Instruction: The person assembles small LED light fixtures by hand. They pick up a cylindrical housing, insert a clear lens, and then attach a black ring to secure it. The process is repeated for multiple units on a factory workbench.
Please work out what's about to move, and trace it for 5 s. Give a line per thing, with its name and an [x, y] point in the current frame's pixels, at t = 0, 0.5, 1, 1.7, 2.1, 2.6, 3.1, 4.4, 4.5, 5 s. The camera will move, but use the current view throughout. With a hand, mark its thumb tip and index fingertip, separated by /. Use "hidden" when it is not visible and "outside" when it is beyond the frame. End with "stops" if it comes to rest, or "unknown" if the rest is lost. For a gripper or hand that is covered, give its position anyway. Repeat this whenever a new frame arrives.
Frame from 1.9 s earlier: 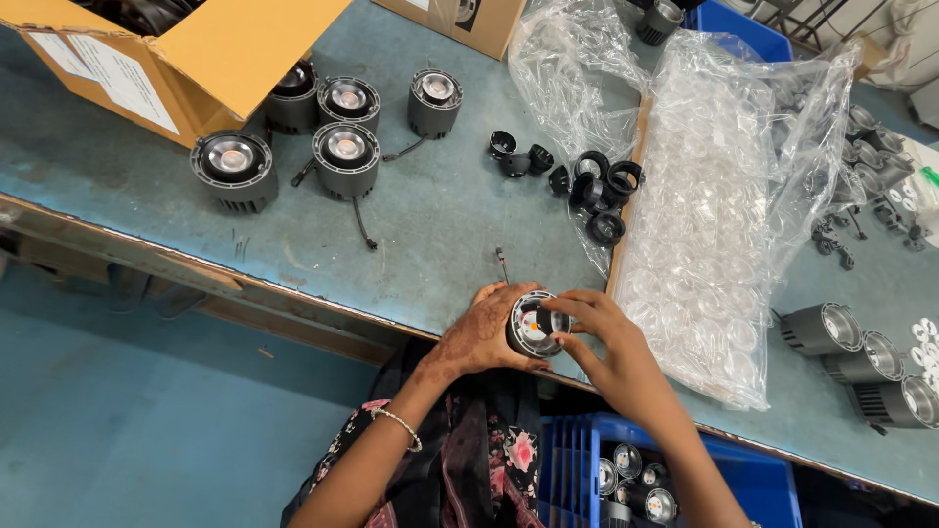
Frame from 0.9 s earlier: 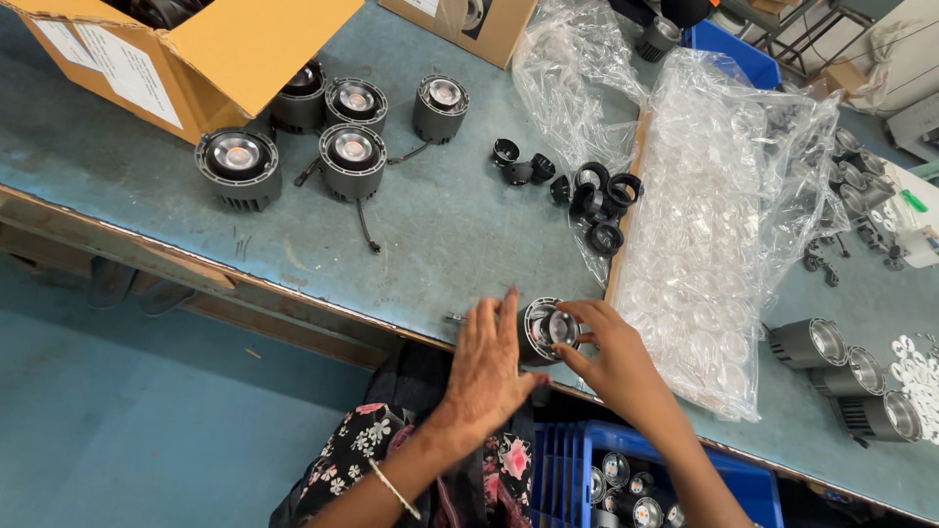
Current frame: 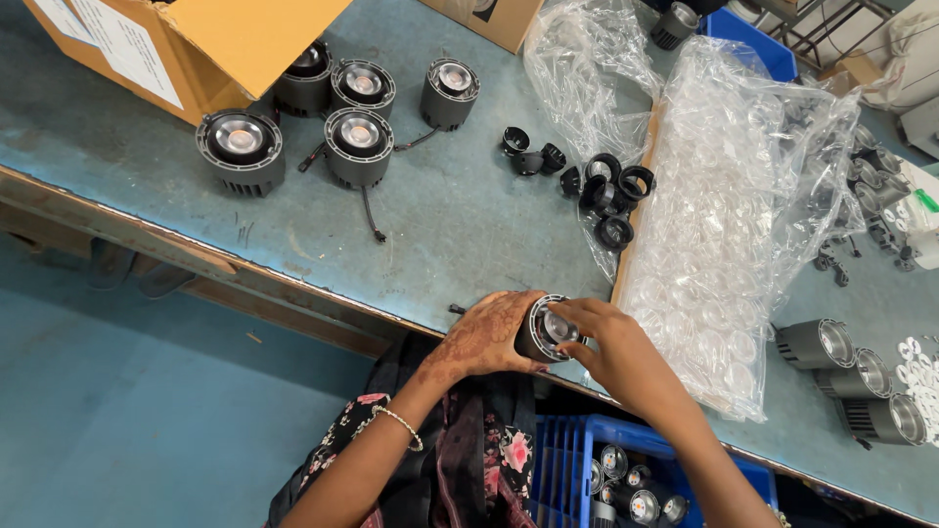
black retaining ring: [594, 192] [594, 192] [594, 192] [589, 191] [599, 259] [556, 328] stops
right hand: [560, 348]/[552, 305] [558, 347]/[552, 303] [555, 346]/[558, 304] [586, 212]/[590, 164] [597, 291]/[600, 232] [561, 352]/[547, 301] [557, 351]/[559, 305] [557, 352]/[560, 298] [557, 351]/[563, 301] [541, 343]/[572, 303]

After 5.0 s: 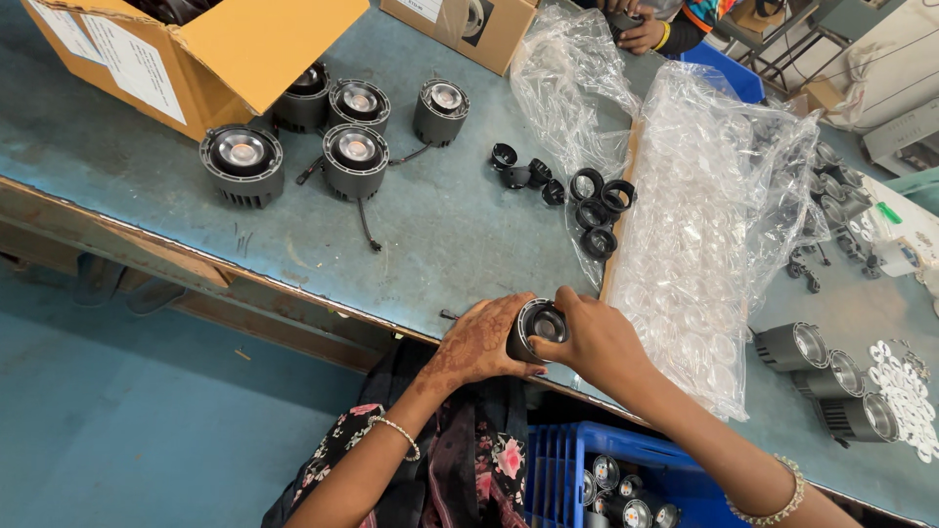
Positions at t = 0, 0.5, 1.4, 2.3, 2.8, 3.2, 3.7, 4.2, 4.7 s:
left hand: [541, 378]/[528, 293] [521, 380]/[545, 293] [528, 378]/[541, 307] stops
right hand: [533, 344]/[561, 306] [551, 353]/[534, 307] [530, 341]/[554, 316] [533, 347]/[556, 318] [535, 352]/[557, 317] [548, 361]/[548, 311] [531, 356]/[556, 317] [557, 364]/[539, 313] [546, 357]/[546, 310]

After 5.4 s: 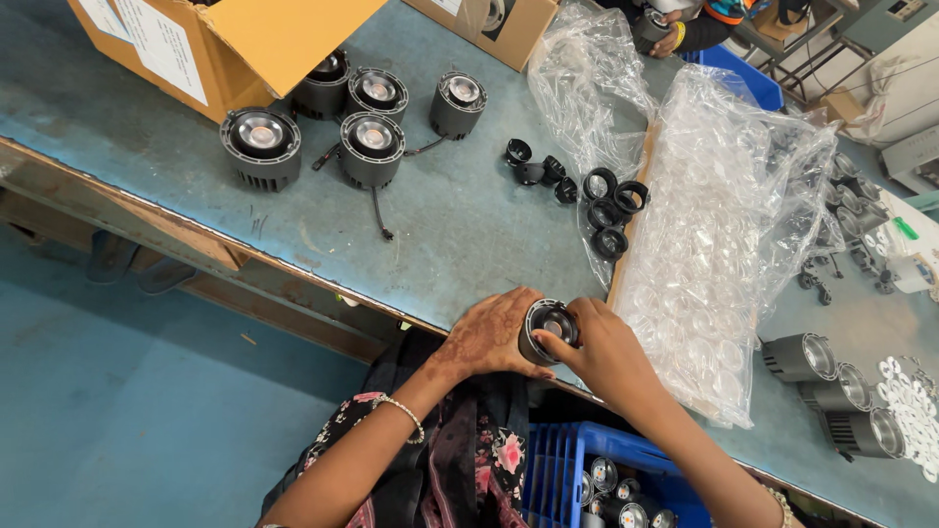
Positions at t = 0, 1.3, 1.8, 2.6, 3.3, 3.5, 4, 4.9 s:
right hand: [541, 337]/[570, 322] [559, 366]/[542, 309] [551, 359]/[556, 312] [550, 370]/[553, 320] [544, 367]/[551, 316] [542, 364]/[557, 317] [538, 363]/[550, 313] [542, 344]/[579, 347]

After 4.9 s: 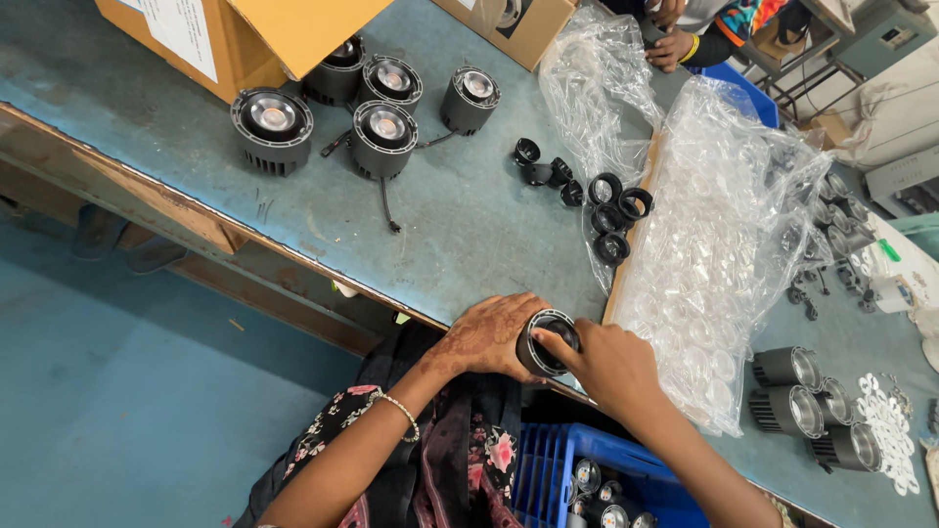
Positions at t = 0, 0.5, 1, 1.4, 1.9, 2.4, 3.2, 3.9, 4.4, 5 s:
right hand: [545, 344]/[581, 350] [544, 337]/[585, 351] [543, 336]/[579, 337] [539, 341]/[584, 344] [537, 338]/[579, 343] [539, 340]/[580, 338] [545, 363]/[561, 322] [551, 365]/[554, 321] [557, 367]/[553, 314] [541, 357]/[564, 322]

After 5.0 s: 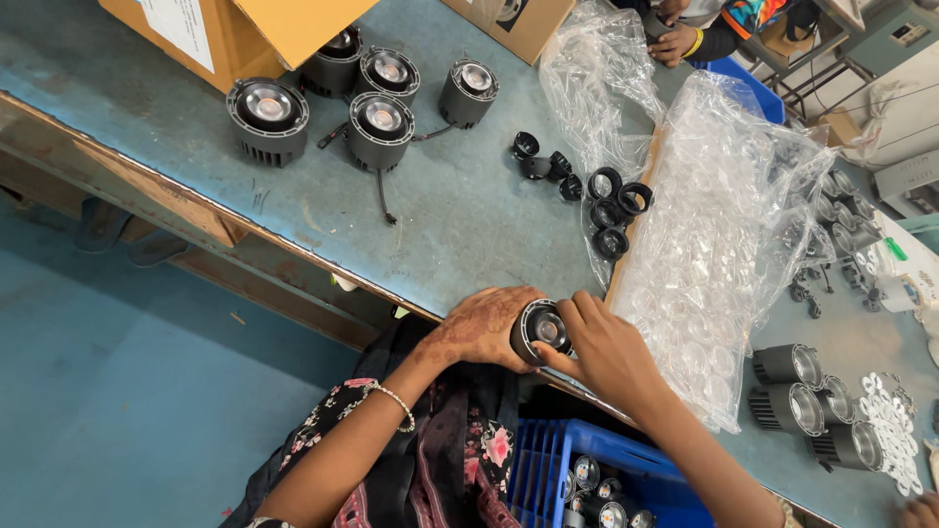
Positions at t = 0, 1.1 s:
dark cylindrical LED housing: [541, 333] [516, 324]
left hand: [532, 369]/[546, 303] [513, 366]/[526, 302]
right hand: [538, 350]/[562, 316] [504, 322]/[545, 323]

